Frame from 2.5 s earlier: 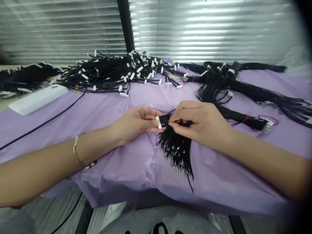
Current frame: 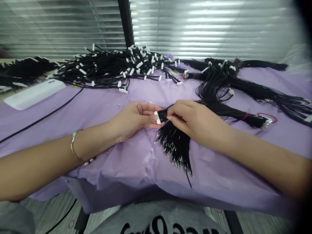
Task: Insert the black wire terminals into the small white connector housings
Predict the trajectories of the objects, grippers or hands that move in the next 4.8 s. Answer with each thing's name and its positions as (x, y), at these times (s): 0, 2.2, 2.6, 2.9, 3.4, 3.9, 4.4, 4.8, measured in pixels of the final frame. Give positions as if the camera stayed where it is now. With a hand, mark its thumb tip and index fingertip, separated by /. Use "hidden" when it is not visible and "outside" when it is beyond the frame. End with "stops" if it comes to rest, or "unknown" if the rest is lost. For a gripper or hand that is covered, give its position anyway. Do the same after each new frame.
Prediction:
black wire harness with white connectors: (162, 116) (218, 84) hidden hidden hidden hidden hidden hidden
black wire harness with white connectors: hidden hidden hidden hidden (204, 56) (157, 83) (155, 94) (153, 104)
left hand: (160, 119)/(163, 111) (196, 143)/(198, 117) (102, 87)/(111, 81) (102, 39)/(109, 38) (169, 91)/(171, 88) (143, 103)/(149, 95) unknown
right hand: (168, 117)/(167, 118) (200, 80)/(198, 75) (206, 67)/(203, 58) (173, 63)/(174, 32) outside/(263, 15) (195, 92)/(205, 98) (179, 127)/(177, 128) (173, 122)/(173, 125)

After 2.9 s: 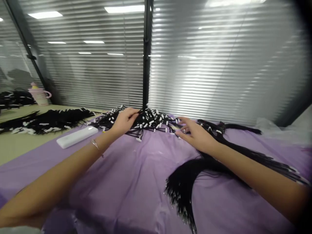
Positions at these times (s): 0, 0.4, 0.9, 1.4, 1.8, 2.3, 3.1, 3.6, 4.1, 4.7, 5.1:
black wire harness with white connectors: hidden (194, 136) (167, 142) (166, 150) (165, 158) (166, 153) (176, 149) (171, 131) (179, 156) (178, 159) (179, 161)
black wire with metal terminal: hidden hidden hidden (175, 173) (179, 176) (176, 169) (179, 163) (175, 171) (175, 168) (180, 164) (180, 163)
left hand: (139, 117)/(141, 114) (176, 152)/(177, 149) (157, 155)/(162, 149) unknown
right hand: (177, 133)/(177, 118) (217, 119)/(215, 126) (194, 150)/(202, 156) (185, 180)/(183, 181) (180, 175)/(180, 177) (180, 170)/(176, 172) (181, 165)/(179, 166) (178, 171)/(174, 171) (178, 170)/(176, 171) (183, 164)/(184, 170) (184, 166)/(185, 171)

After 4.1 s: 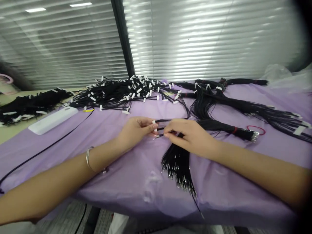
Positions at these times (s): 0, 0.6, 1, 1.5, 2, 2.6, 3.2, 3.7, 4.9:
black wire harness with white connectors: (168, 121) (167, 125) (168, 127) (168, 128) (167, 130) (167, 131) (167, 132) (164, 132) (167, 128)
black wire with metal terminal: (164, 135) (169, 129) (170, 128) (170, 130) (169, 132) (169, 132) (168, 133) (165, 132) (168, 129)
left hand: (161, 126)/(159, 128) (161, 129)/(163, 131) (164, 132)/(166, 134) (164, 133)/(165, 136) (165, 135)/(166, 137) (165, 136)/(166, 138) (165, 137)/(166, 138) (166, 137)/(166, 138) (166, 134)/(165, 131)
right hand: (167, 136)/(164, 137) (172, 129)/(174, 135) (174, 130)/(175, 135) (176, 133)/(175, 137) (174, 133)/(173, 139) (173, 134)/(174, 139) (172, 135)/(172, 140) (168, 133)/(169, 139) (169, 129)/(169, 132)

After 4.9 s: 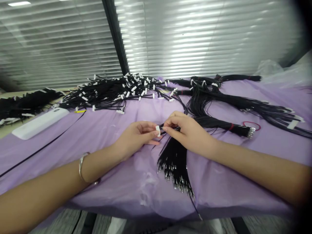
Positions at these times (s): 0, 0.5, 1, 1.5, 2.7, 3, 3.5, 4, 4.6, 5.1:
black wire harness with white connectors: (163, 127) (163, 134) (160, 136) (159, 126) (168, 120) (166, 121) (161, 125) (162, 127) stops
black wire with metal terminal: (164, 128) (164, 133) (161, 134) (161, 127) hidden hidden hidden hidden hidden hidden
black wire with metal terminal: hidden hidden hidden hidden hidden (162, 140) (164, 129) stops
left hand: (162, 133)/(161, 130) (162, 138)/(160, 137) (160, 138)/(159, 138) (160, 131)/(159, 129) (153, 125)/(151, 123) (154, 127)/(156, 128) (156, 131)/(160, 129) (158, 132)/(161, 131) stops
right hand: (165, 128)/(165, 131) (165, 131)/(167, 136) (163, 133)/(164, 138) (164, 126)/(163, 129) (167, 148)/(168, 149) (165, 140)/(160, 140) (166, 131)/(169, 136) stops

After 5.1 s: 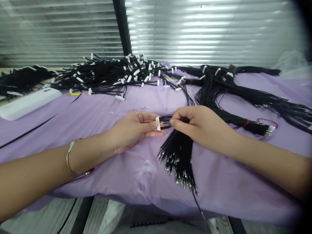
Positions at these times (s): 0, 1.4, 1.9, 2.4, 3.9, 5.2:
black wire harness with white connectors: (168, 118) (167, 120) (166, 121) (164, 122) (173, 115) (167, 120)
left hand: (162, 124)/(166, 123) (163, 125)/(166, 125) (163, 126)/(166, 125) (163, 126)/(166, 125) (158, 123)/(160, 121) (160, 126)/(164, 124)
right hand: (173, 123)/(176, 129) (175, 125)/(175, 131) (174, 126)/(173, 131) (169, 124)/(169, 131) (173, 144)/(174, 150) (174, 126)/(175, 132)

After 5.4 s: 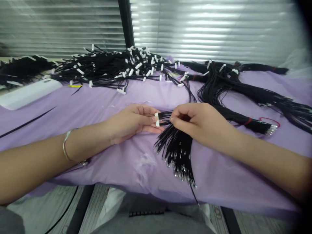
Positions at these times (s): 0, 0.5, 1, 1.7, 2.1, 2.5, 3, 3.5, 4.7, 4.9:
black wire with metal terminal: (170, 120) (170, 121) (167, 123) (162, 123) hidden hidden hidden hidden hidden hidden
black wire with metal terminal: hidden hidden hidden hidden hidden hidden (169, 131) (169, 120) (168, 122) (167, 123)
left hand: (160, 122)/(165, 120) (159, 122)/(164, 120) (161, 123)/(167, 122) (160, 123)/(163, 123) (156, 118)/(159, 114) (156, 117)/(157, 113) (156, 117)/(159, 113) (158, 118)/(162, 116) (159, 121)/(165, 119) (160, 122)/(165, 121)
right hand: (174, 121)/(176, 127) (174, 122)/(175, 129) (171, 122)/(173, 130) (165, 123)/(165, 128) (173, 134)/(169, 136) (170, 130)/(168, 133) (173, 131)/(171, 132) (174, 123)/(173, 127) (173, 124)/(173, 129) (172, 124)/(172, 130)

